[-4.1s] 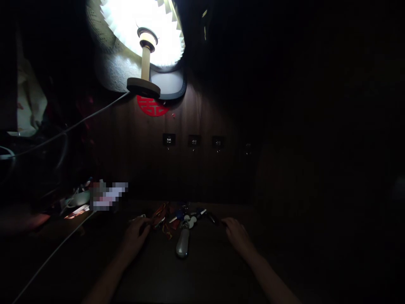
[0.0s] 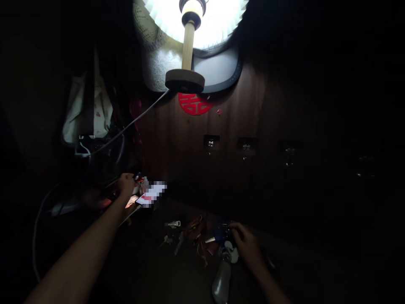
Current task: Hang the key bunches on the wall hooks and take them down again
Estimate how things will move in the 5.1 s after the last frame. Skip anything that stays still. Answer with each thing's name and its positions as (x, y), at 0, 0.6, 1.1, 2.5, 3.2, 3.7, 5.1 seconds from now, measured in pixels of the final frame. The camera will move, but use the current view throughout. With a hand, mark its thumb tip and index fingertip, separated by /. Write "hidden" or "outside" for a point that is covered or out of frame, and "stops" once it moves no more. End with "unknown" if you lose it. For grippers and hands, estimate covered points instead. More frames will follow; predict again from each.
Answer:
key bunch with silver fob and white tags: (224, 274) (224, 274) (224, 274) (224, 274) (221, 281) (226, 283) (226, 283)
key bunch with orange-brown cord: (192, 232) (192, 232) (192, 232) (192, 232) (193, 230) (184, 231) (183, 228)
left hand: (129, 175)/(133, 174) (173, 197)/(177, 198) (183, 216)/(187, 217) (183, 228)/(188, 225) (204, 244)/(206, 234) (193, 231)/(197, 226) (191, 230)/(195, 232)
right hand: (232, 229)/(228, 228) (234, 231)/(229, 230) (231, 232)/(225, 231) (258, 254)/(250, 249) (230, 265)/(224, 253) (247, 243)/(239, 238) (243, 238)/(237, 235)

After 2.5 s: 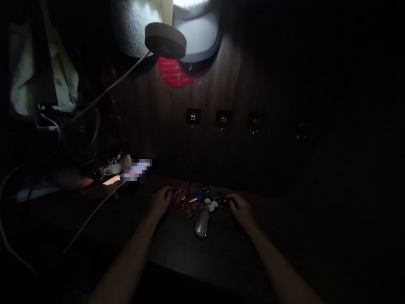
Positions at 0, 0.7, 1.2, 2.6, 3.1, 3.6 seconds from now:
key bunch with orange-brown cord: (181, 197) (179, 194) (171, 196) (171, 194) (173, 198) (170, 197)
left hand: (171, 192)/(175, 190) (190, 201)/(191, 195) (180, 193)/(183, 189) (178, 190)/(182, 193) (165, 182)/(170, 190) (78, 190)/(85, 190)
right hand: (230, 201)/(224, 199) (209, 210)/(205, 204) (222, 194)/(217, 192) (219, 193)/(215, 193) (222, 193)/(215, 187) (223, 194)/(217, 189)

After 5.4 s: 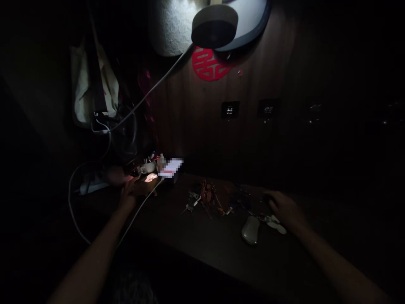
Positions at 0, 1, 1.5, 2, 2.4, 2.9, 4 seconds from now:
right hand: (269, 200)/(261, 195) (269, 200)/(261, 195) (270, 200)/(262, 195) (270, 200)/(262, 195) (273, 199)/(265, 193) (272, 193)/(268, 188) (262, 194)/(262, 198)

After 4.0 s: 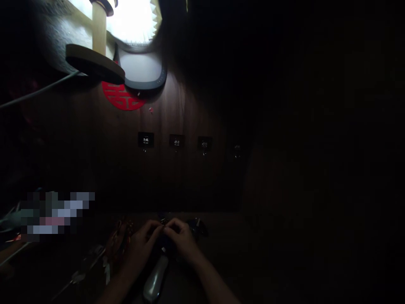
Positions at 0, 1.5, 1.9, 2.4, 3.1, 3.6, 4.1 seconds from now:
small key bunch with dark blue tag: (164, 234) (203, 162) stops
key bunch with blue fob and silver key: (155, 240) (155, 240) (155, 240) (155, 240) (152, 243) (148, 248) (136, 270)
left hand: (159, 227)/(161, 228) (143, 220)/(146, 215) (139, 224)/(144, 213) (143, 226)/(148, 215) (151, 231)/(153, 230) (149, 230)/(151, 229) (143, 226)/(145, 228)
right hand: (165, 227)/(167, 230) (199, 182)/(200, 180) (185, 218)/(183, 214) (203, 215)/(199, 210) (199, 220)/(192, 214) (207, 221)/(203, 223) (215, 220)/(212, 223)

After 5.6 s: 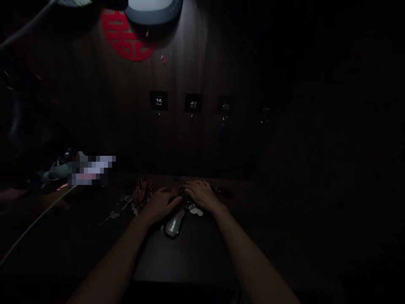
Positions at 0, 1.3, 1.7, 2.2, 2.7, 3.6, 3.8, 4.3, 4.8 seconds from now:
dark key bunch with metal ring: (181, 186) (187, 193) (187, 183) (186, 185) (188, 184) (221, 129) (220, 131) stops
left hand: (181, 198)/(182, 199) (174, 189)/(176, 191) (178, 189)/(183, 182) (183, 194)/(184, 186) (183, 192)/(185, 192) (172, 185)/(175, 188) (171, 185)/(174, 189) (170, 185)/(174, 188) (166, 183)/(170, 184)
right hand: (187, 190)/(182, 186) (198, 189)/(196, 188) (191, 178)/(190, 179) (188, 178)/(188, 179) (192, 177)/(193, 173) (222, 123)/(228, 122) (220, 125)/(225, 125) (216, 146)/(219, 144) (205, 174)/(205, 172)

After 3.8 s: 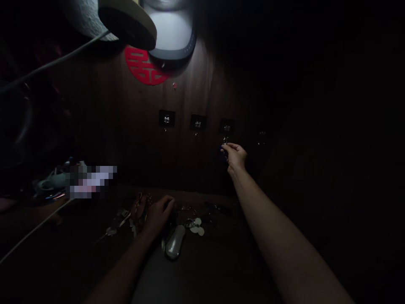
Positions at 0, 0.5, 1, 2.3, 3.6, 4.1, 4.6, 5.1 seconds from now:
key bunch with red tag: hidden (181, 210) (181, 210) (177, 205) (183, 209) (187, 207) (215, 198) (224, 165)
left hand: (174, 200)/(176, 205) (173, 200)/(176, 204) (168, 198)/(172, 199) (169, 209)/(173, 196) (179, 207)/(180, 205) (180, 206)/(180, 207) (175, 203)/(178, 204) (176, 204)/(178, 206)
right hand: (222, 145)/(227, 144) (218, 164)/(221, 162) (207, 190)/(206, 189) (200, 207)/(196, 197) (185, 203)/(185, 198) (189, 197)/(189, 197) (217, 175)/(219, 174) (229, 143)/(233, 141)

